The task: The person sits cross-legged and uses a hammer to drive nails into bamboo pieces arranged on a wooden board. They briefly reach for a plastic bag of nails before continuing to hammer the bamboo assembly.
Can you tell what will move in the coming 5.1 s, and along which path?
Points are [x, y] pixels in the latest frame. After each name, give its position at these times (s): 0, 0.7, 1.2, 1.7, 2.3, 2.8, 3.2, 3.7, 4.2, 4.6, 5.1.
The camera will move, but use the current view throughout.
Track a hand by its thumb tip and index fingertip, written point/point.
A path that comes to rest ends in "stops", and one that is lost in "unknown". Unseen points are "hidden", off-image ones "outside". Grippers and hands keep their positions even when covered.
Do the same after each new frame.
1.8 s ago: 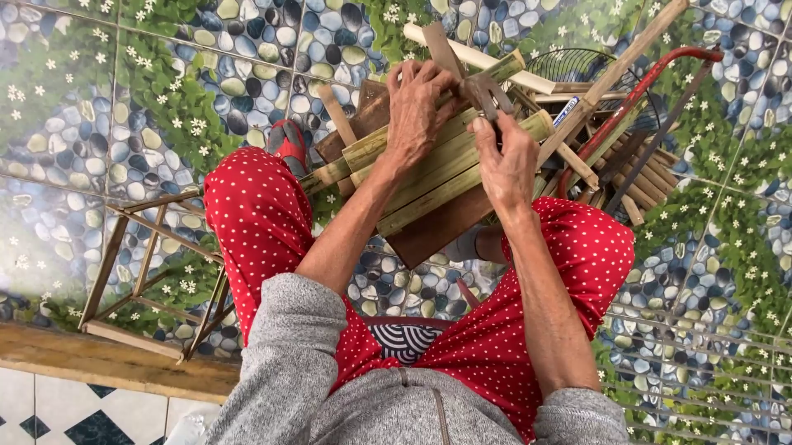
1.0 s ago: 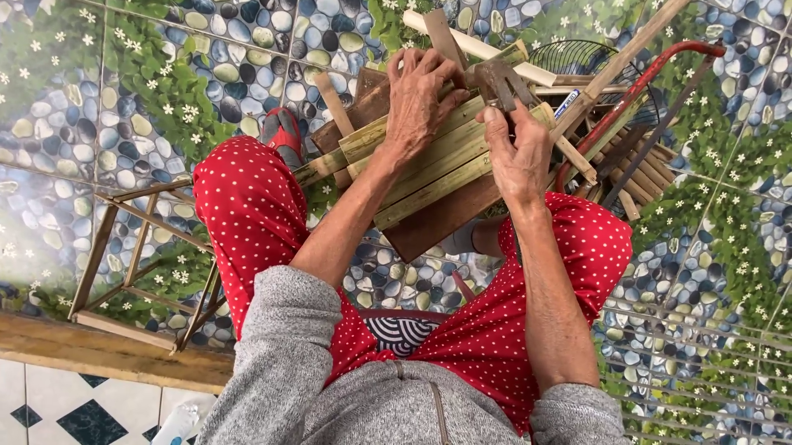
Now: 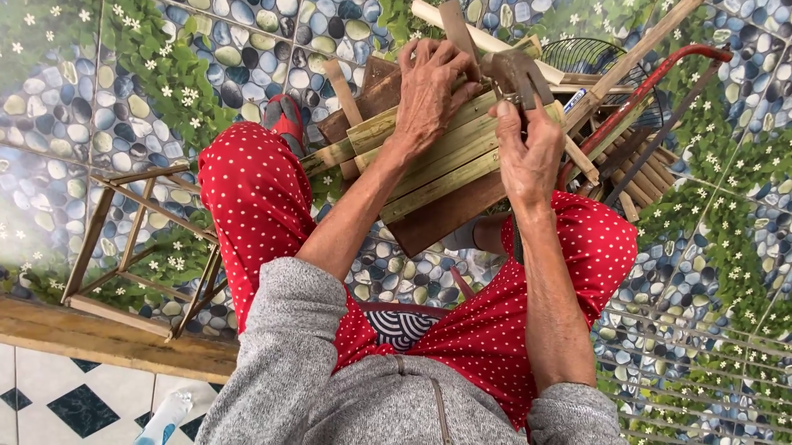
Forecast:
right hand: [502, 102]/[491, 113] [496, 106]/[487, 113] [494, 107]/[483, 120] [494, 111]/[503, 80] [497, 107]/[487, 118] [496, 106]/[486, 121] [496, 105]/[487, 123] [505, 105]/[501, 100] [490, 108]/[483, 126] [499, 103]/[491, 115] [492, 111]/[509, 79]

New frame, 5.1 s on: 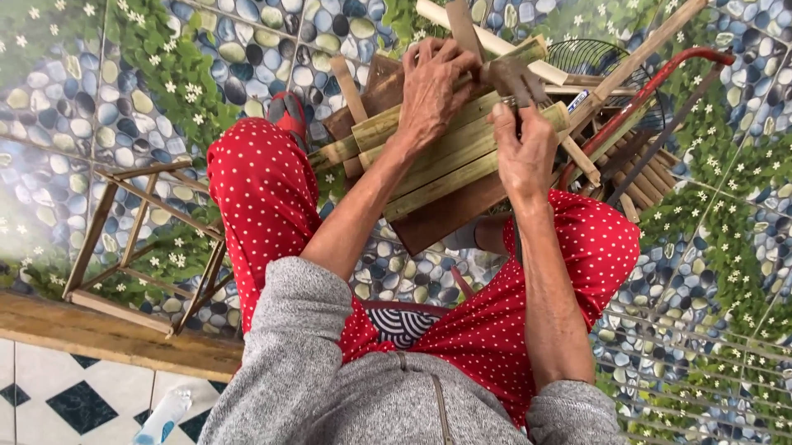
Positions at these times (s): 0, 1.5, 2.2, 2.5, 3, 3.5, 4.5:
right hand: [497, 107]/[514, 76] [510, 100]/[501, 99] [508, 104]/[513, 82] [510, 100]/[497, 117] [501, 105]/[496, 94] [507, 103]/[493, 114] [496, 108]/[503, 86]

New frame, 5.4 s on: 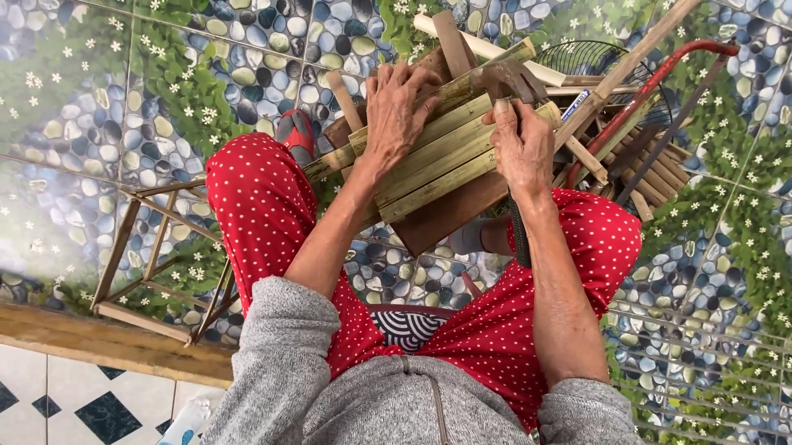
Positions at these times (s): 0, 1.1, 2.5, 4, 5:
claw hammer with black grip: [516, 129] [510, 128] [510, 127] [512, 149] [468, 277]
right hand: [498, 103]/[486, 124] [492, 101]/[480, 116] [488, 100]/[497, 74] [510, 119]/[493, 122] [464, 287]/[454, 275]

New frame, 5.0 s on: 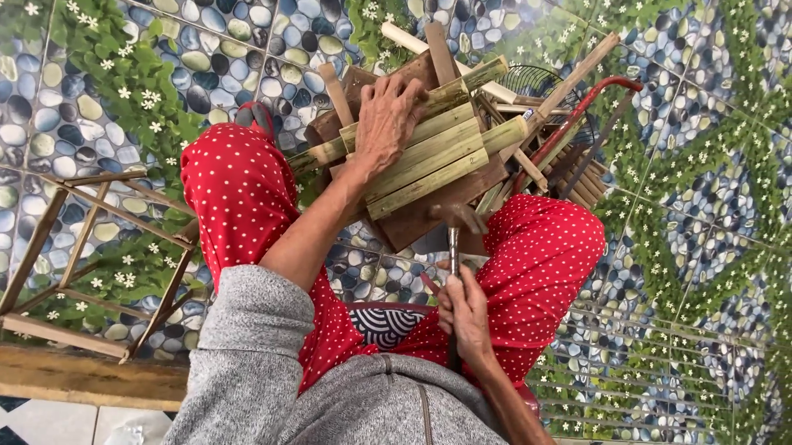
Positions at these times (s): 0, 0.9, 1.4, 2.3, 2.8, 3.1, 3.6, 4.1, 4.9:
claw hammer with black grip: [454, 269] [491, 150] [497, 150] [597, 127] [571, 132] [490, 148] [494, 143] [515, 143] [510, 143]
right hand: [452, 279]/[440, 267] [485, 172]/[485, 176] [494, 170]/[492, 177] [569, 154]/[560, 144] [551, 158]/[539, 164] [488, 164]/[483, 171] [489, 161]/[489, 174] [504, 160]/[503, 170] [505, 160]/[499, 163]

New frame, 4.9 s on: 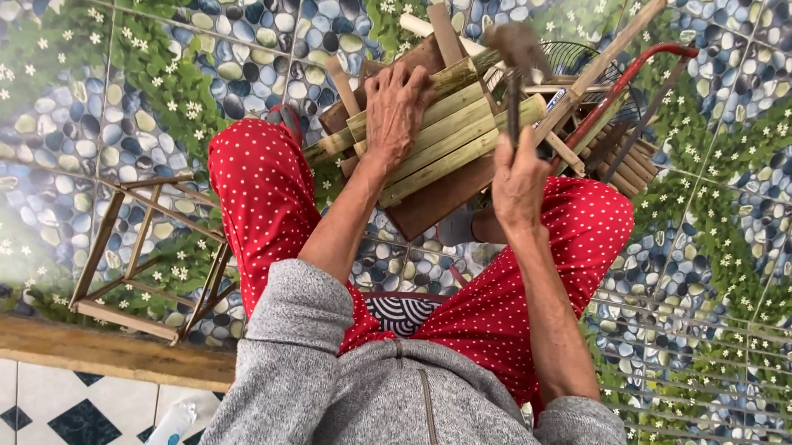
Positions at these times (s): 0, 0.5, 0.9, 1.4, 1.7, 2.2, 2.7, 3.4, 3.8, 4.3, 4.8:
claw hammer with black grip: [514, 121] [497, 126] [499, 124] [513, 118] [507, 127] [500, 126] [509, 119] [525, 82] [535, 81] [535, 74] [527, 72]
left hand: [430, 89]/[419, 79] [423, 92]/[419, 79] [423, 91]/[420, 80] [427, 91]/[420, 82] [430, 90]/[422, 84] [433, 94]/[421, 88] [425, 88]/[420, 79] [432, 94]/[422, 89] [427, 104]/[431, 87] [354, 68]/[347, 73] [346, 145]/[335, 125]
right hand: [507, 140]/[504, 144] [495, 143]/[499, 157] [502, 141]/[499, 150] [509, 134]/[506, 148] [500, 144]/[506, 160] [502, 143]/[496, 158] [508, 134]/[505, 142] [524, 87]/[504, 105] [535, 81]/[517, 97] [524, 75]/[514, 87] [514, 80]/[506, 89]

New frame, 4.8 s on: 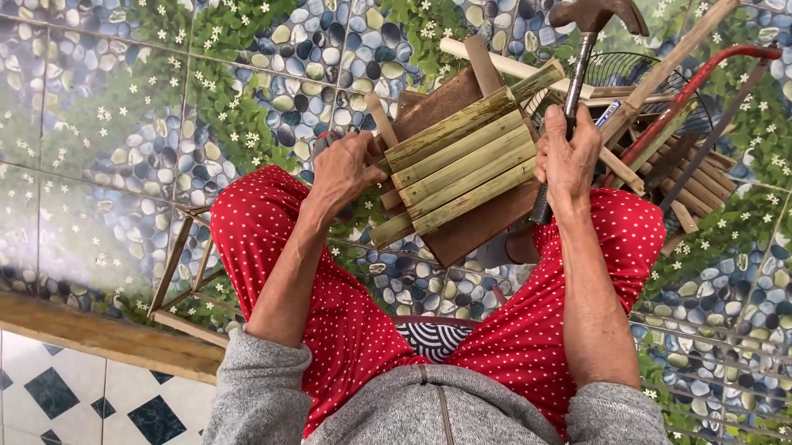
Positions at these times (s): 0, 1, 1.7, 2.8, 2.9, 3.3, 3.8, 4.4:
claw hammer with black grip: [572, 99] [540, 109] [483, 175] [504, 162] [503, 171] stops
left hand: [385, 175]/[376, 157] [381, 169]/[378, 148] [386, 154]/[393, 147] [491, 189]/[498, 181] [500, 219]/[511, 213] [496, 246]/[517, 244] [480, 238]/[497, 234] [511, 233]/[508, 234]
right hand: [556, 110]/[548, 118] [534, 126]/[526, 139] [487, 188]/[495, 176] [520, 151]/[534, 147] [534, 147]/[541, 145] [616, 157]/[608, 154] [575, 311]/[565, 305] [548, 303]/[549, 284]

